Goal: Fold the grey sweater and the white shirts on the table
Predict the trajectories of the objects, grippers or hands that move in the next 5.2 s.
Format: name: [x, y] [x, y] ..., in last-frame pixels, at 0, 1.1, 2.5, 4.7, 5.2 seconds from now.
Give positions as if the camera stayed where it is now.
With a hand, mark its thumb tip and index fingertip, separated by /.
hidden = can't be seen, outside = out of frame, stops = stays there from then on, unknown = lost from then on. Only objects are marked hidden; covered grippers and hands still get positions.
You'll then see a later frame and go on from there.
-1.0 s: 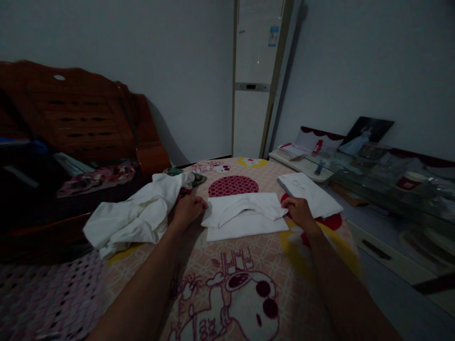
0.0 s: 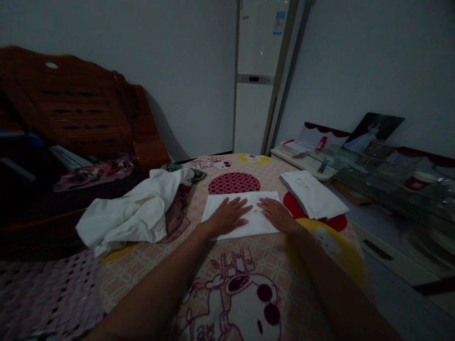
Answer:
left hand: [247, 222]/[252, 208] [247, 225]/[254, 209] [213, 200]/[216, 194] [214, 195]/[212, 195] unknown

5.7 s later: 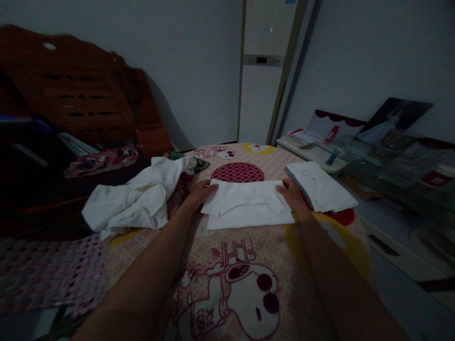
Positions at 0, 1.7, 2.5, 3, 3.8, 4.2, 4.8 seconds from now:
folded white shirt: [248, 203] [322, 179] [322, 183] stops
white T-shirt: [135, 199] [135, 199] [135, 199] [135, 199] [132, 201] [155, 196] [209, 207]
left hand: [219, 186]/[216, 189] [300, 148]/[302, 143] [258, 184]/[261, 182] [233, 197]/[238, 190] [174, 178]/[173, 176] [210, 178]/[210, 176] [235, 195]/[236, 194]

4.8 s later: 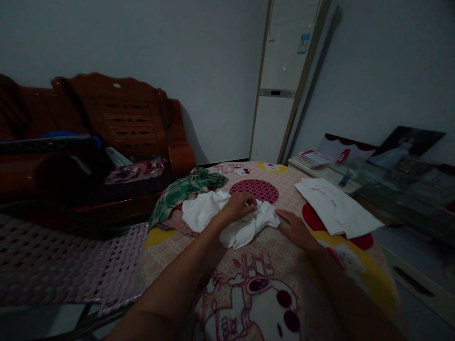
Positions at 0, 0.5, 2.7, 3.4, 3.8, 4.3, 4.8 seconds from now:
white T-shirt: [232, 218] [239, 216] [255, 213] [260, 214] stops
left hand: [255, 209]/[255, 208] [241, 212]/[246, 209] unknown
right hand: [279, 226]/[274, 212] [294, 214]/[288, 208] [291, 210]/[287, 213] [310, 204]/[312, 208] [314, 205]/[315, 207] [294, 221]/[292, 219] [298, 210]/[298, 206]

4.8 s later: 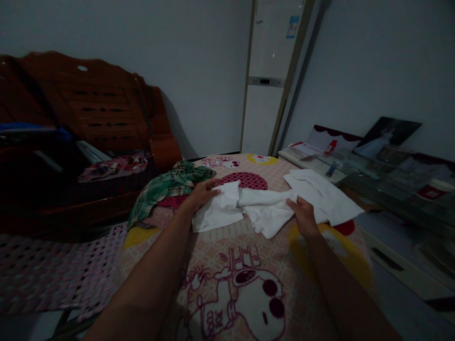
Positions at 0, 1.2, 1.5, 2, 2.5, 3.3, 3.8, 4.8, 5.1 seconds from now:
white T-shirt: [247, 206] [262, 204] [259, 208] [254, 228] [249, 205] [243, 194] [260, 197] stops
left hand: [223, 194]/[222, 183] [248, 200]/[249, 195] [246, 201]/[247, 198] [229, 201]/[228, 204] unknown
right hand: [285, 201]/[285, 197] [287, 208]/[288, 204] [283, 207]/[280, 202] [283, 220]/[289, 215] [289, 178]/[290, 177] [266, 213]/[265, 214] [320, 199]/[319, 197] [246, 223]/[243, 223] [246, 222]/[243, 223]

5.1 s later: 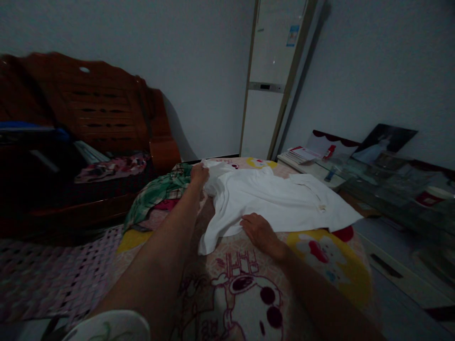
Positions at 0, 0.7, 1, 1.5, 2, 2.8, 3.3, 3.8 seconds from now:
left hand: [210, 171]/[212, 168] [216, 194]/[214, 187] [219, 194]/[220, 188] [211, 187]/[212, 183] [211, 191]/[213, 185] [209, 195]/[212, 187] [206, 196]/[210, 187] [197, 192]/[202, 181]
right hand: [245, 228]/[241, 228] [245, 229]/[241, 230] [255, 223]/[245, 219] [259, 218]/[252, 216] [253, 220]/[244, 218] [244, 229]/[235, 228] [239, 236]/[227, 233] [227, 247]/[217, 247]

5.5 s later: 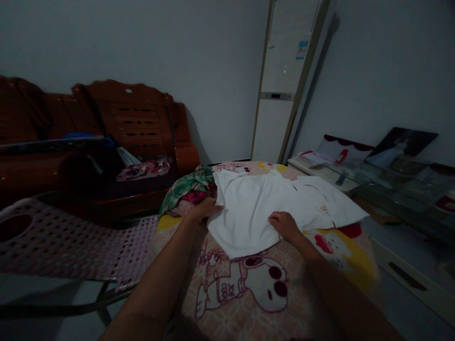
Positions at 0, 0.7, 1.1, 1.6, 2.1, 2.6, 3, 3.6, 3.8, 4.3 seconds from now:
right hand: [270, 219]/[268, 223] [270, 219]/[267, 222] [270, 219]/[267, 221] [304, 207]/[300, 205] [319, 209]/[325, 213] [321, 208]/[322, 210] [327, 207]/[329, 207] [340, 216]/[342, 213] [335, 214]/[338, 213] [318, 209]/[316, 207]

